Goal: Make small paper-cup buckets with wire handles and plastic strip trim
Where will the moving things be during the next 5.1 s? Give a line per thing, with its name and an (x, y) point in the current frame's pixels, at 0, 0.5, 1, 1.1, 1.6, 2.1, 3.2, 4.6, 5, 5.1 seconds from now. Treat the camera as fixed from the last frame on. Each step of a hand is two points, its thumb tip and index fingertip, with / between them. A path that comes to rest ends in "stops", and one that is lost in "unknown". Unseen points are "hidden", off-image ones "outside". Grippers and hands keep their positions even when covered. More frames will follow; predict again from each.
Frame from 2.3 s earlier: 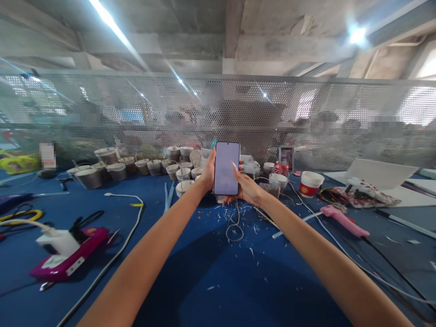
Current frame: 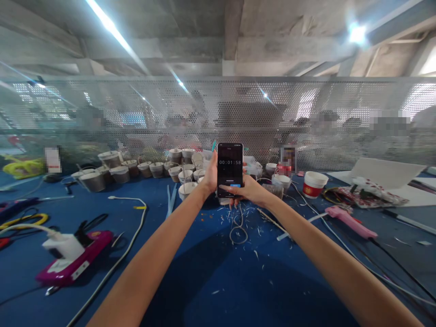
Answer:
black smartphone: (230, 170) (230, 168) (227, 169) (226, 166) (223, 164) (224, 155) (225, 177) (235, 178) stops
left hand: (215, 150)/(238, 151) (215, 149)/(242, 155) (213, 144)/(222, 137) (209, 138)/(218, 129) (208, 128)/(219, 125) (205, 125)/(221, 121) (211, 136)/(239, 141) (226, 153)/(249, 167) (225, 155)/(248, 167) (228, 158)/(251, 171)
right hand: (225, 189)/(226, 188) (225, 185)/(225, 186) (221, 192)/(221, 181) (219, 192)/(220, 179) (220, 187)/(217, 172) unknown

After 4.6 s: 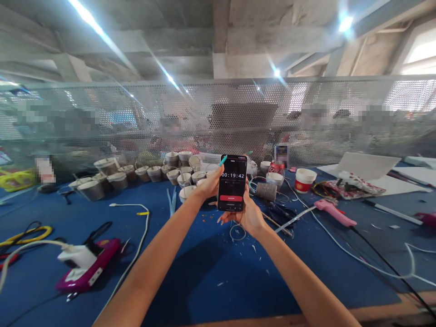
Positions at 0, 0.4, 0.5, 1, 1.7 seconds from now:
black smartphone: (232, 183) (232, 183) (232, 184) (233, 186) (184, 166)
left hand: (223, 161)/(245, 172) (222, 162)/(244, 171) (225, 164)/(247, 175) (220, 166)/(245, 181) (160, 144)/(197, 151)
right hand: (245, 187)/(223, 200) (245, 187)/(223, 196) (245, 188)/(223, 198) (244, 191)/(224, 199) (225, 205)/(227, 217)

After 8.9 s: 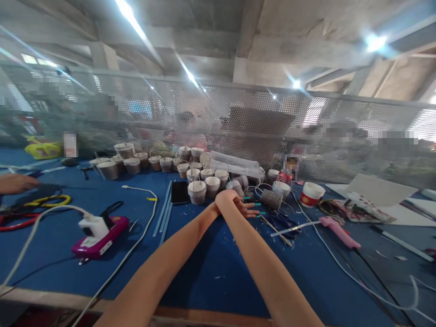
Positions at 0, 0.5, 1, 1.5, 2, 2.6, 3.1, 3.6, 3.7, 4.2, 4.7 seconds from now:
paper-cup bucket with wire handle: (234, 187) (235, 186) (235, 184) (236, 174) (237, 161) (240, 159) (242, 164) (245, 165) stops

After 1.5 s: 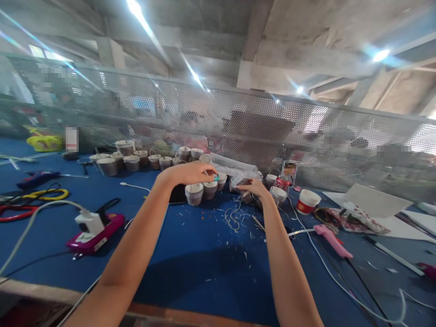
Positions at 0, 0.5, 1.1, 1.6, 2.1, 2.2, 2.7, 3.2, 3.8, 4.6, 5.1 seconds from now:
paper-cup bucket with wire handle: (234, 177) (235, 164) (238, 163) (240, 168) (243, 169) (243, 169) (241, 171) (242, 171) (240, 174) (248, 165) (246, 166)
left hand: (215, 179)/(217, 176) (235, 176)/(233, 156) (241, 181)/(237, 147) (241, 184)/(241, 149) (239, 187)/(244, 153) (238, 187)/(244, 153) (225, 173)/(236, 162) (231, 169)/(227, 173) (229, 170)/(227, 176) (239, 169)/(245, 161) (237, 171)/(244, 166)

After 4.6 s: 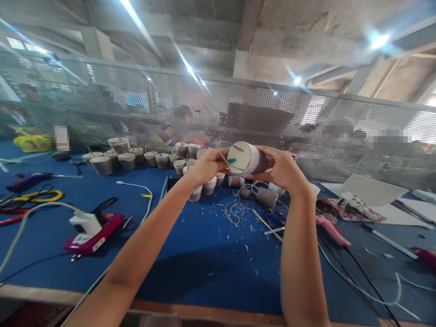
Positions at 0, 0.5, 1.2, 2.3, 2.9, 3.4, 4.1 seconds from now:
paper-cup bucket with wire handle: (246, 159) (244, 160) (240, 159) (234, 170) (233, 172) (233, 179) (232, 185)
left hand: (238, 163)/(244, 154) (235, 165)/(242, 160) (225, 151)/(231, 145) (235, 179)/(232, 149) (240, 179)/(230, 153) (238, 186)/(233, 162) (227, 164)/(231, 168)
right hand: (248, 176)/(247, 148) (248, 176)/(246, 148) (242, 175)/(239, 164) (237, 186)/(236, 181) (250, 166)/(247, 159) (241, 157)/(242, 167) (236, 164)/(237, 167)

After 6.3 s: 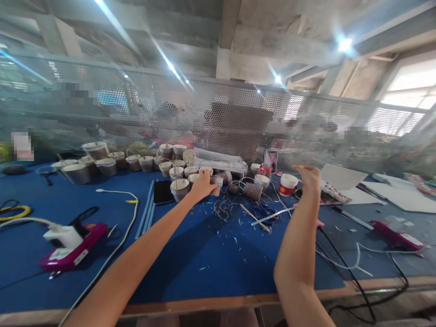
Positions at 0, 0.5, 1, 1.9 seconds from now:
stack of red and white paper cups: (288, 184) (288, 184) (267, 169) (248, 177)
left hand: (218, 184)/(212, 172) (216, 181)/(214, 177) (226, 170)/(227, 161) (211, 156)/(211, 164)

